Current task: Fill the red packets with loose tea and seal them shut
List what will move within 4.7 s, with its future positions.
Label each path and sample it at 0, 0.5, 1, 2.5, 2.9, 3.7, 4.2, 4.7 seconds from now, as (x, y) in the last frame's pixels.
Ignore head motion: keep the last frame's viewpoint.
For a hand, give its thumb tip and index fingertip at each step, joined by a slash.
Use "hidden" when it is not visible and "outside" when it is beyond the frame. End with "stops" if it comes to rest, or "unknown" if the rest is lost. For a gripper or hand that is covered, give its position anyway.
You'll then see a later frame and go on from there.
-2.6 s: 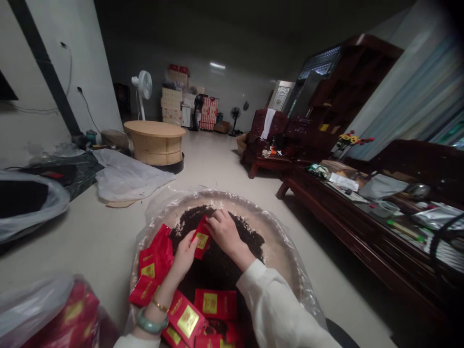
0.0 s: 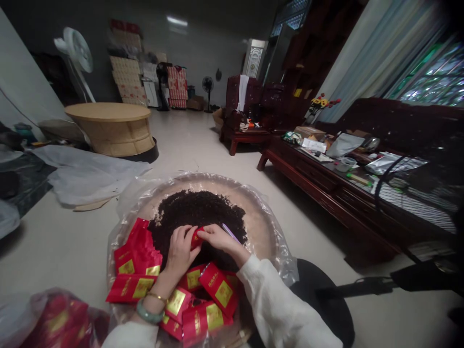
red tea packet with gold label: (196, 239) (185, 238) (187, 242) (187, 239) (186, 243) (196, 235) (191, 232) (195, 242)
left hand: (196, 240)/(197, 226) (184, 240)/(183, 229) (188, 243)/(186, 232) (189, 241)/(186, 227) (187, 233)/(194, 225) (193, 212)/(194, 213) (195, 207)/(193, 212) (197, 208)/(192, 220)
right hand: (197, 233)/(202, 241) (195, 248)/(193, 234) (204, 244)/(200, 240) (201, 230)/(198, 223) (193, 220)/(193, 214) (190, 209)/(193, 202) (195, 224)/(198, 216) (193, 229)/(198, 228)

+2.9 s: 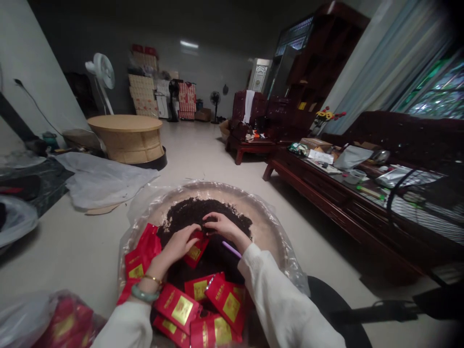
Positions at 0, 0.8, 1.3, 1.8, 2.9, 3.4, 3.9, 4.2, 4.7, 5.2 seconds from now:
red tea packet with gold label: (195, 249) (205, 242) (200, 239) (204, 249) (200, 239) (192, 237) (196, 241) (196, 242) (197, 243) (201, 240)
left hand: (196, 239)/(203, 232) (203, 219)/(204, 220) (204, 214)/(202, 218) (206, 215)/(201, 227) (194, 224)/(209, 228) (188, 222)/(204, 224) (192, 225)/(206, 230) (193, 226)/(206, 231) (193, 226)/(207, 235) (208, 244)/(209, 238)
right hand: (203, 226)/(203, 221) (200, 216)/(203, 209) (204, 231)/(207, 223) (203, 235)/(207, 236) (205, 214)/(204, 216) (199, 244)/(195, 240) (209, 220)/(205, 216) (200, 218)/(194, 216) (196, 224)/(196, 224) (202, 222)/(202, 226)

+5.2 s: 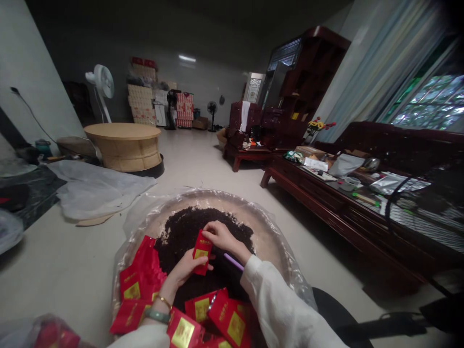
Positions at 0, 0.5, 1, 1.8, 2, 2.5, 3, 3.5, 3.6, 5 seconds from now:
red tea packet with gold label: (202, 253) (202, 262) (203, 265) (201, 266) (203, 268) (207, 270) (208, 273) (206, 272) (206, 273) (201, 290)
purple heat sealer: (234, 262) (234, 262) (236, 255) (231, 263) (232, 261) (222, 247) (213, 251) (212, 249) (212, 250) hidden
left hand: (210, 257)/(210, 251) (210, 253)/(210, 251) (210, 252)/(210, 247) (211, 253)/(208, 251) (212, 254)/(209, 252) (218, 259)/(215, 257) (220, 261)/(217, 259) (217, 258)/(215, 257) (217, 259)/(214, 257) (216, 252)/(209, 268)
right hand: (203, 233)/(204, 237) (212, 238)/(210, 238) (238, 264)/(236, 249) (231, 275)/(229, 257) (233, 271)/(231, 262) (216, 252)/(217, 246) (207, 254)/(211, 255) (207, 251)/(209, 254) (207, 251)/(209, 254) (212, 258)/(215, 262)

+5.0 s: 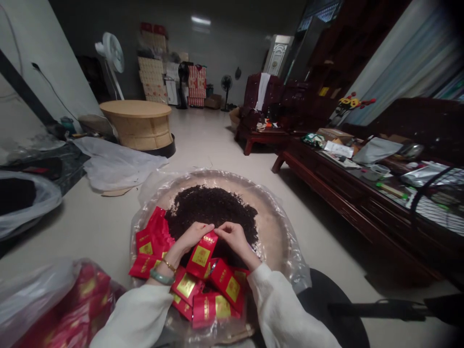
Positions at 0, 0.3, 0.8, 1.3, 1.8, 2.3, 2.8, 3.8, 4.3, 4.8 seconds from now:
red tea packet with gold label: (202, 254) (201, 257) (191, 261) (197, 273) (196, 273) (190, 278) (184, 291) (194, 280) stops
red tea packet with gold label: hidden hidden hidden hidden hidden hidden hidden (186, 250) (209, 230) (202, 225)
left hand: (217, 225)/(211, 238) (214, 223)/(208, 241) (200, 258)/(202, 257) (193, 286)/(189, 283) (200, 288)/(205, 280) (190, 265)/(179, 277) (185, 271)/(185, 280) (190, 233)/(199, 230) (211, 214)/(220, 211) (193, 219)/(191, 214)
right hand: (214, 230)/(217, 234) (211, 234)/(218, 238) (209, 248)/(214, 251) (211, 254)/(211, 256) (209, 256)/(210, 260) (210, 256)/(211, 262) (196, 274)/(194, 268) (200, 258)/(196, 245) (213, 231)/(210, 226) (217, 223)/(218, 216)

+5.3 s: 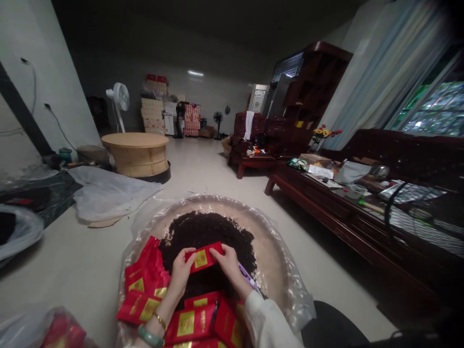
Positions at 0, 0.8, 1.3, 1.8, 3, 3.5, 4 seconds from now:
red tea packet with gold label: (204, 257) (202, 272) (192, 263) (192, 262) (197, 261) (195, 261) (190, 261)
left hand: (196, 252)/(195, 252) (205, 246)/(212, 261) (194, 242)/(201, 247) (192, 244)/(199, 244) (197, 246)/(203, 248) (192, 242)/(200, 243) (188, 243)/(196, 246)
right hand: (209, 249)/(210, 252) (204, 249)/(207, 257) (202, 252)/(198, 245) unknown

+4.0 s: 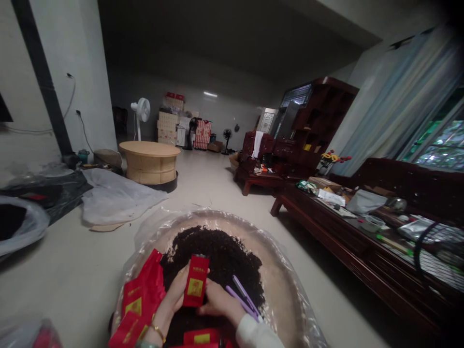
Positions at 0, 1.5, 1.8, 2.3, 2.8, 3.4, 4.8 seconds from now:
red tea packet with gold label: (196, 282) (199, 291) (204, 279) (206, 281) (200, 284) (199, 286) (215, 315)
purple heat sealer: (244, 298) (244, 298) (244, 298) (244, 298) (244, 298) (242, 276) (220, 263)
left hand: (195, 261)/(203, 265) (197, 264)/(206, 267) (212, 292)/(212, 283) (215, 292)/(213, 287) (211, 280)/(210, 276) (210, 276)/(209, 273) (215, 278)/(213, 285)
right hand: (198, 317)/(190, 291) (207, 267)/(202, 264) (208, 260)/(205, 256) (208, 263)/(207, 256) (228, 277)/(227, 258) (238, 291)/(236, 271) (215, 278)/(210, 268)

